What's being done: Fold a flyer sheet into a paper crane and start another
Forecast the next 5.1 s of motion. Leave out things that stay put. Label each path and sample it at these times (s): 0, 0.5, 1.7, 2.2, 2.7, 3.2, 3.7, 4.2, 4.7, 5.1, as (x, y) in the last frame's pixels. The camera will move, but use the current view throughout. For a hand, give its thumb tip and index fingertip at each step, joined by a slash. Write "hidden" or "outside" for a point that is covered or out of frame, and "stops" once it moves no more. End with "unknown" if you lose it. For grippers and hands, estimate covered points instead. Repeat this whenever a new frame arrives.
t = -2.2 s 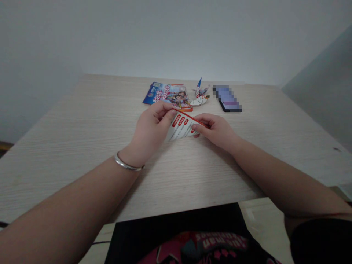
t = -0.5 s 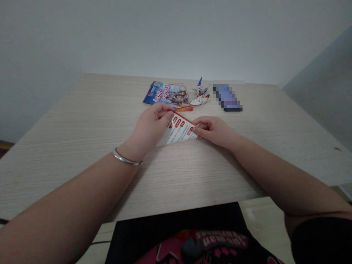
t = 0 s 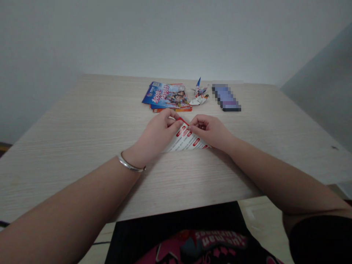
red-bordered square flyer sheet: (184, 139) (189, 145) (198, 133) (197, 130) (196, 130) (195, 130) (193, 128) (192, 127) (195, 129) (195, 129)
left hand: (181, 123)/(179, 122) (187, 129)/(183, 136) (192, 157)/(193, 140) (197, 157)/(195, 142) (197, 157)/(194, 139) (196, 157)/(193, 139) (196, 156)/(193, 139) (195, 157)/(191, 141) (194, 152)/(191, 144) (192, 150)/(190, 143)
right hand: (186, 128)/(191, 132) (185, 127)/(189, 128) (194, 118)/(196, 120) (195, 116)/(198, 118) (195, 116)/(198, 118) (194, 116)/(197, 117) (194, 117)/(194, 113) (195, 137)/(200, 132) (210, 140)/(218, 135) (226, 141)/(225, 135)

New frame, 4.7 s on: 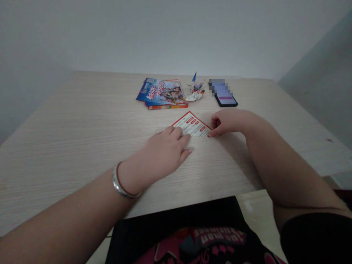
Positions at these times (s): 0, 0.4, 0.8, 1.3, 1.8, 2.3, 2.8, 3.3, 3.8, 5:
red-bordered square flyer sheet: (191, 127) (191, 127) (191, 125) (191, 127) (190, 127) (182, 123) (187, 123) (188, 123) (188, 121) (186, 126)
left hand: (191, 150)/(188, 142) (189, 149)/(187, 142) (189, 149)/(186, 141) (165, 138)/(154, 145) (181, 138)/(184, 131) (178, 135)/(176, 137) (184, 125)/(180, 127) (185, 125)/(179, 129) (174, 118)/(169, 124) (180, 127)/(176, 131)
right hand: (207, 138)/(215, 132) (224, 138)/(222, 132) (199, 135)/(207, 132) (201, 137)/(207, 133) (198, 137)/(199, 131) (192, 135)/(187, 134) (190, 125)/(188, 124) (189, 126)/(187, 125) (202, 121)/(199, 120) (190, 127)/(188, 128)

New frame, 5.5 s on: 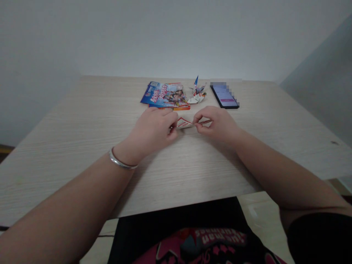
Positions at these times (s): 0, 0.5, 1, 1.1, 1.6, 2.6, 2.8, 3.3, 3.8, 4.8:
red-bordered square flyer sheet: (185, 124) (187, 122) (193, 117) (193, 117) (183, 126) (185, 131) (189, 127) (186, 127) (182, 127) (181, 136)
left hand: (174, 127)/(173, 129) (166, 126)/(165, 128) (157, 123)/(157, 124) (159, 120)/(159, 122) (172, 129)/(171, 117) (180, 125)/(185, 111) (184, 129)/(188, 113) (184, 130)/(190, 124) (168, 120)/(172, 97) (166, 130)/(170, 108)
right hand: (197, 125)/(194, 126) (205, 121)/(203, 122) (211, 119)/(210, 119) (210, 119)/(209, 120) (201, 128)/(195, 124) (197, 121)/(191, 112) (197, 120)/(195, 121) (196, 121)/(195, 120) (201, 125)/(198, 128) (198, 139)/(188, 139)

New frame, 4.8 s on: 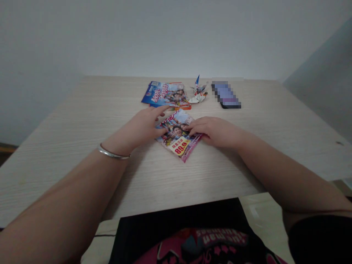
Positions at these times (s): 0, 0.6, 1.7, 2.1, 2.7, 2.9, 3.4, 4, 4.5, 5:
red-bordered square flyer sheet: (180, 135) (183, 125) (184, 122) (185, 118) (184, 119) (183, 120) (187, 123) (188, 128) (190, 129) (191, 127)
left hand: (166, 129)/(170, 106) (172, 127)/(176, 110) (178, 132)/(178, 110) (180, 129)/(182, 117) (178, 130)/(181, 119) (178, 129)/(181, 118) (183, 126)/(183, 122) (185, 129)/(182, 130) (183, 131)/(179, 125) (178, 124)/(179, 122)
right hand: (198, 138)/(188, 138) (193, 128)/(198, 133) (190, 122)/(192, 120) (191, 118)/(195, 117) (190, 122)/(196, 113) (187, 123)/(189, 109) (185, 117)/(185, 118) (183, 115)/(184, 116) (188, 112)/(192, 114) (192, 113)/(195, 115)

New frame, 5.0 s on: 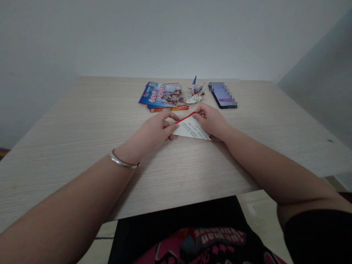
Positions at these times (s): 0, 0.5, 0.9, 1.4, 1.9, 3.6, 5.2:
left hand: (178, 126)/(179, 124) (171, 130)/(174, 133) (189, 144)/(194, 138) (193, 152)/(196, 138) (192, 154)/(195, 139) (192, 151)/(198, 143) (172, 137)/(163, 143)
right hand: (192, 115)/(195, 117) (191, 119)/(193, 120) (188, 120)/(189, 122) (186, 120)/(187, 121) (196, 131)/(197, 128) (200, 136)/(199, 134) (199, 138)/(200, 133)

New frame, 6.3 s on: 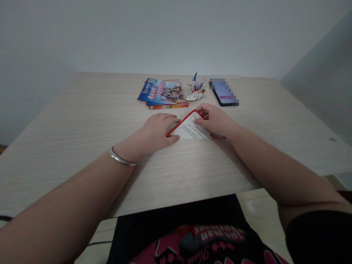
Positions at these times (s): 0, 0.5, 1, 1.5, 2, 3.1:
left hand: (179, 136)/(180, 121) (176, 128)/(176, 108) (181, 124)/(181, 123) (183, 127)/(184, 127) (186, 134)/(183, 131) (179, 120)/(179, 127)
right hand: (193, 122)/(193, 117) (189, 116)/(194, 111) (185, 114)/(188, 113) (182, 112)/(185, 115) (190, 110)/(194, 114) (193, 111)/(191, 114)

